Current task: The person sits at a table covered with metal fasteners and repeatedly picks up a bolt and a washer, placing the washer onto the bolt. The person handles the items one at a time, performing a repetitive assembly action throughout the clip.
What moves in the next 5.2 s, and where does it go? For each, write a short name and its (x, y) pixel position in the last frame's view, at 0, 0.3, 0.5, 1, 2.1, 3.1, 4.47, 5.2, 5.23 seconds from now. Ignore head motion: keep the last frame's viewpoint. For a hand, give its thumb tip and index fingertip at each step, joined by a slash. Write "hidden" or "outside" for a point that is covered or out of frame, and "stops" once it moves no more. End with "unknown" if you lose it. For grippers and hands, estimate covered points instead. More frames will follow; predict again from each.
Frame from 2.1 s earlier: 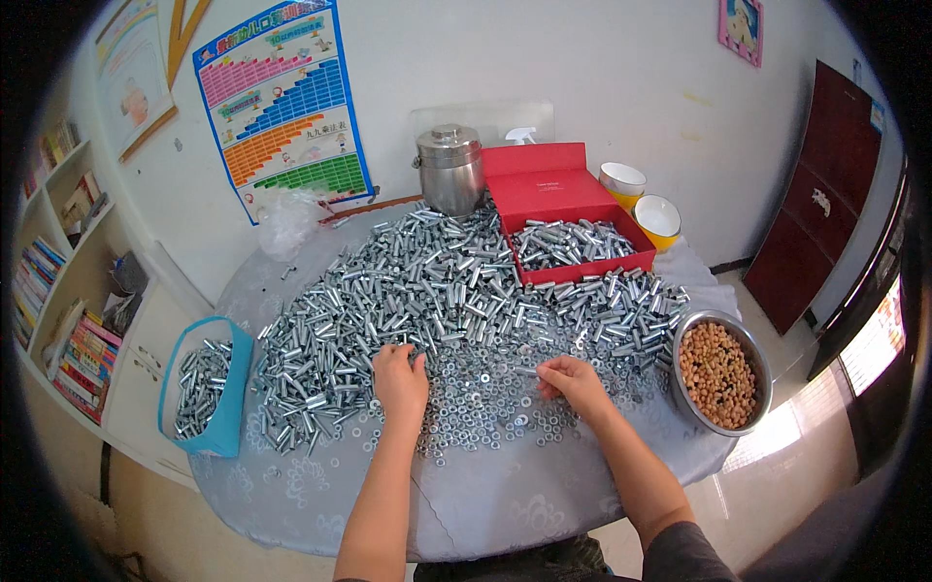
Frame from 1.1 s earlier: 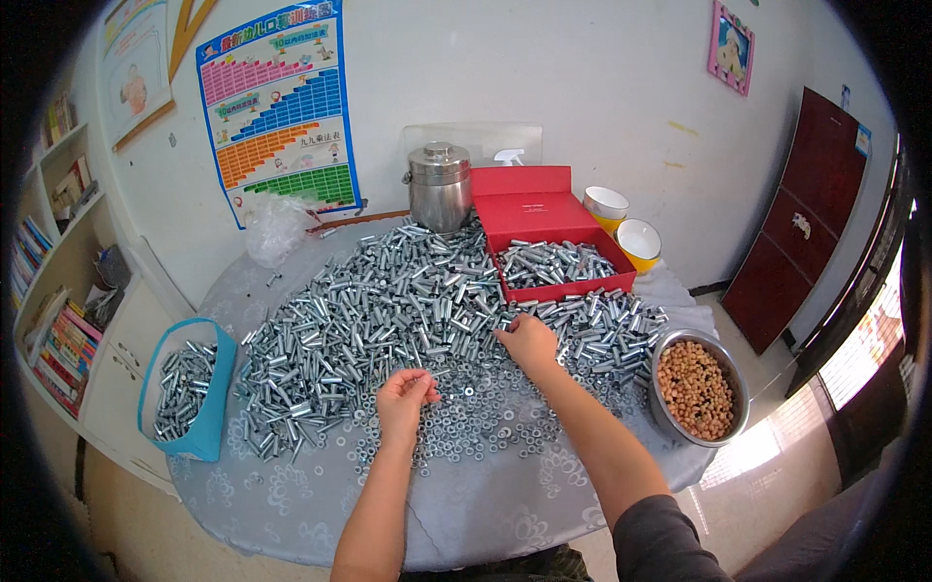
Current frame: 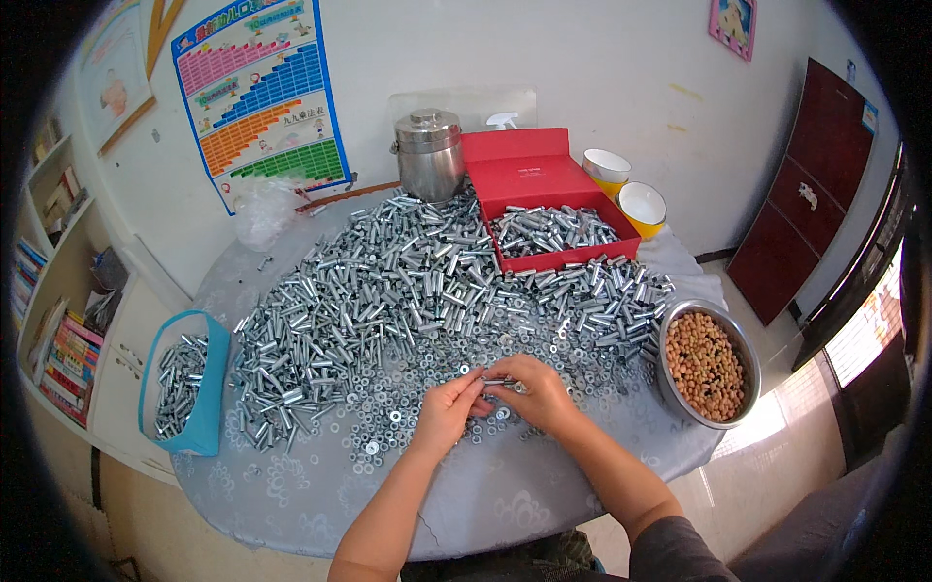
flat metal washer: (502, 413) (502, 413) (501, 414) (508, 390) (500, 373) hidden hidden hidden hidden
small metal nut: hidden hidden hidden hidden hidden hidden (512, 412) (505, 378) (505, 378)
left hand: (479, 384)/(486, 372) (459, 374)/(469, 368) (461, 375)/(472, 368) stops
right hand: (494, 391)/(490, 373) (511, 391)/(514, 378) (512, 414)/(512, 402) (511, 393)/(513, 386) (508, 378)/(502, 367) (514, 376)/(512, 372) (520, 412)/(526, 399) (514, 383)/(508, 367) (514, 383)/(508, 368)

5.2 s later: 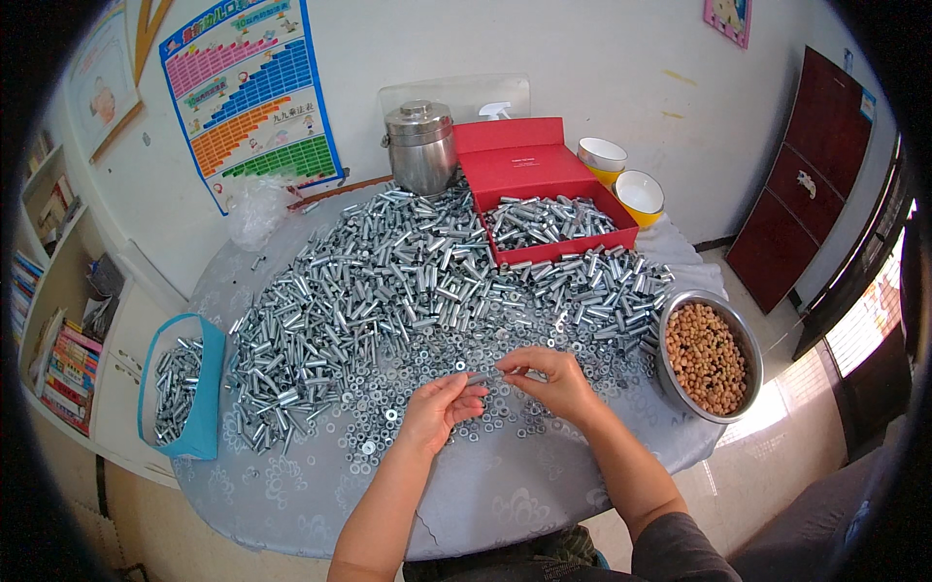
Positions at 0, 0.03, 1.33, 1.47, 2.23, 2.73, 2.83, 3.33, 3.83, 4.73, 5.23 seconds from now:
silver bolt: hidden hidden hidden hidden hidden (472, 272) (484, 274) (488, 305) (478, 367) (472, 382) (461, 371)
left hand: (459, 377)/(475, 376) (459, 377)/(475, 376) (470, 378)/(481, 373) (470, 374)/(480, 369) (428, 361)/(437, 358) (431, 359)/(439, 355) unknown
right hand: (511, 379)/(504, 363) (511, 379)/(504, 364) (502, 373)/(495, 367) (506, 368)/(501, 361) (488, 313)/(476, 299) (472, 282)/(475, 272) (483, 280)/(483, 271) (489, 314)/(489, 307) (491, 381)/(489, 369) (484, 394)/(482, 378) (505, 414)/(509, 402)

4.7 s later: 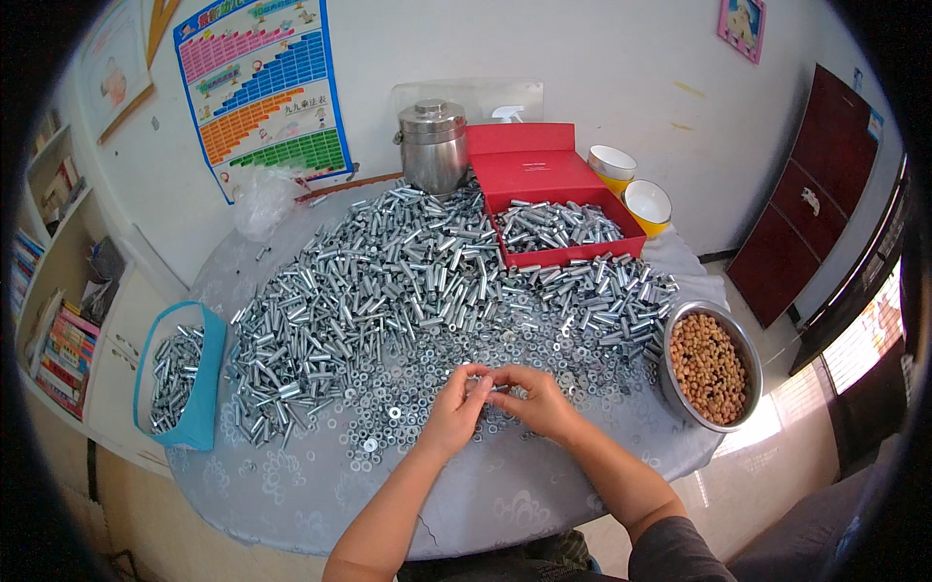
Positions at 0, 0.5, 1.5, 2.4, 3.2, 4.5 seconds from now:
flat metal washer: hidden (505, 418) (493, 382) hidden hidden hidden
left hand: (484, 378)/(487, 371) (461, 368)/(471, 375) (471, 374)/(479, 384) (465, 373)/(473, 370) (473, 377)/(481, 380) (462, 374)/(470, 379)
right hand: (489, 395)/(488, 379) (509, 416)/(513, 404) (500, 382)/(502, 376) (519, 375)/(516, 365) (517, 368)/(517, 364) (515, 362)/(513, 358)

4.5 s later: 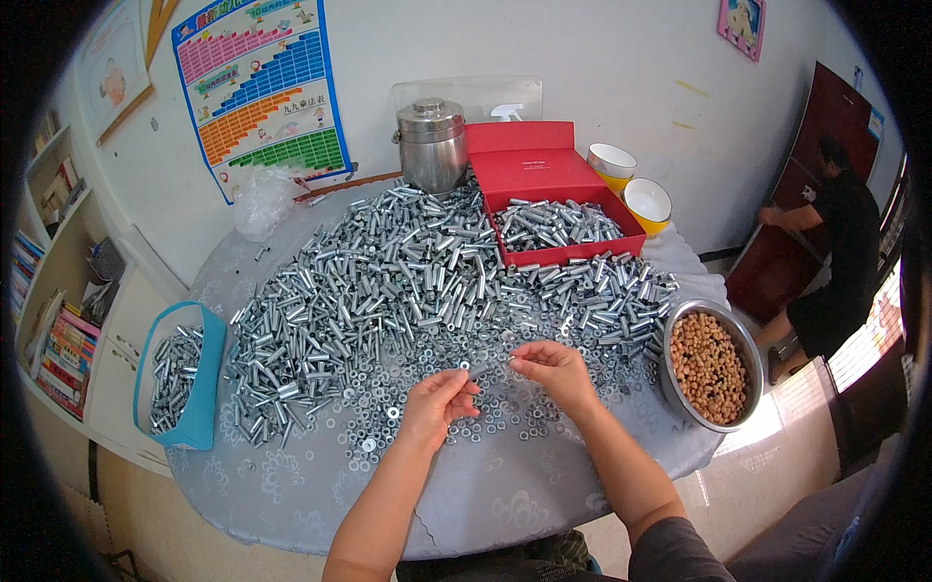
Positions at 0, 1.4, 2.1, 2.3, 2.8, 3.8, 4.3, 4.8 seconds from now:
silver bolt: hidden hidden hidden hidden hidden (408, 324) (453, 357) (476, 361)
silver metal sleeve: hidden hidden hidden hidden hidden hidden (461, 344) (512, 340)
left hand: (461, 374)/(469, 379) (460, 371)/(468, 378) (474, 376)/(479, 370) (455, 365)/(462, 359) (429, 360)/(436, 354) (399, 353)/(405, 346) (456, 363)/(452, 349) (455, 370)/(463, 365)
right hand: (514, 362)/(512, 357) (514, 361)/(502, 373) (500, 378)/(494, 369) (542, 321)/(536, 317) (523, 285)/(522, 277) (412, 324)/(423, 317) (460, 335)/(467, 348) (514, 344)/(508, 338)

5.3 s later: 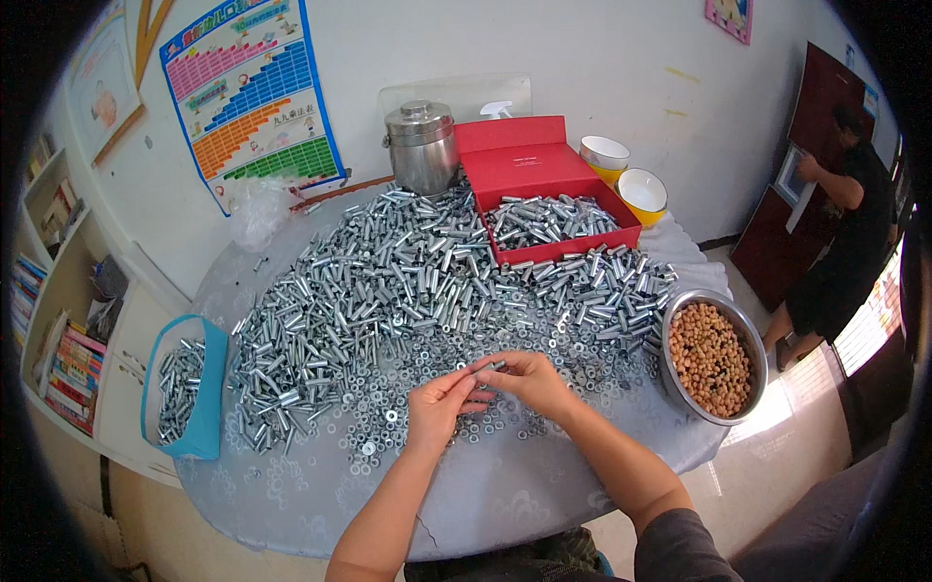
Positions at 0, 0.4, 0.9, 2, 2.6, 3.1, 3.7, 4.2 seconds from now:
flat metal washer: hidden hidden (508, 408) (507, 371) (505, 358) (491, 364) hidden hidden
small metal nut: hidden hidden hidden hidden hidden hidden (491, 386) (492, 358)
right hand: (484, 375)/(476, 367) (517, 403)/(519, 390) (512, 409)/(517, 396) (512, 375)/(510, 364) (507, 361)/(510, 360) (498, 368)/(494, 363) (493, 390)/(499, 376) (502, 366)/(492, 354)

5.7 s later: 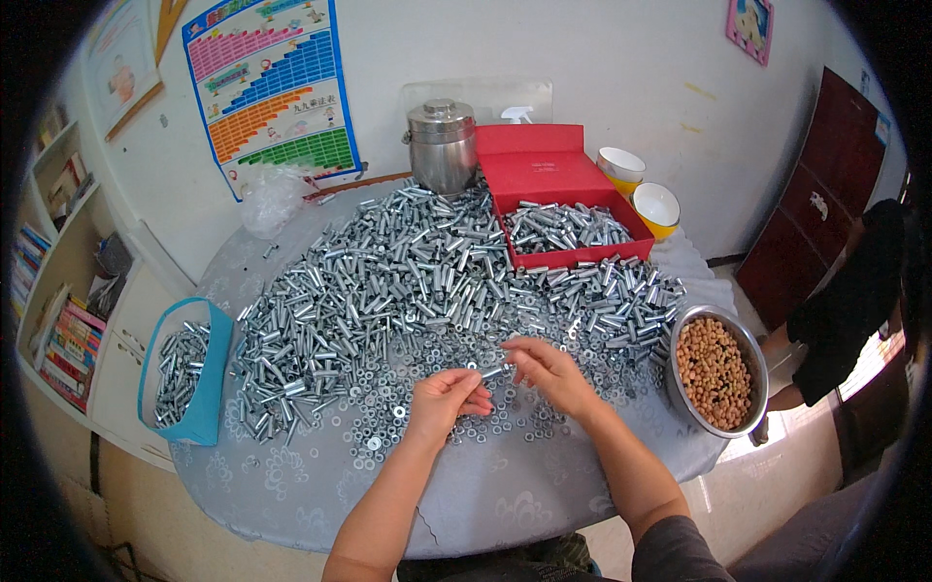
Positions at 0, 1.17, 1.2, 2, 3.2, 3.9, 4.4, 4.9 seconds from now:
silver bolt: hidden (484, 300) (483, 299) (473, 331) (488, 377) (473, 380) (478, 380) (490, 372)
flat metal washer: hidden hidden hidden hidden hidden (506, 390) (494, 383) (501, 367)
left hand: (476, 376)/(483, 376) (448, 361)/(456, 357) (448, 361)/(456, 357) (459, 361)/(462, 353) (476, 372)/(482, 376) (467, 367)/(476, 371) (472, 372)/(482, 375) (478, 372)/(484, 373)
right hand: (518, 357)/(508, 354) (497, 306)/(488, 294) (495, 305)/(486, 294) (484, 333)/(484, 325) (492, 387)/(487, 369) (520, 394)/(512, 386) (503, 389)/(496, 376) (508, 375)/(501, 363)

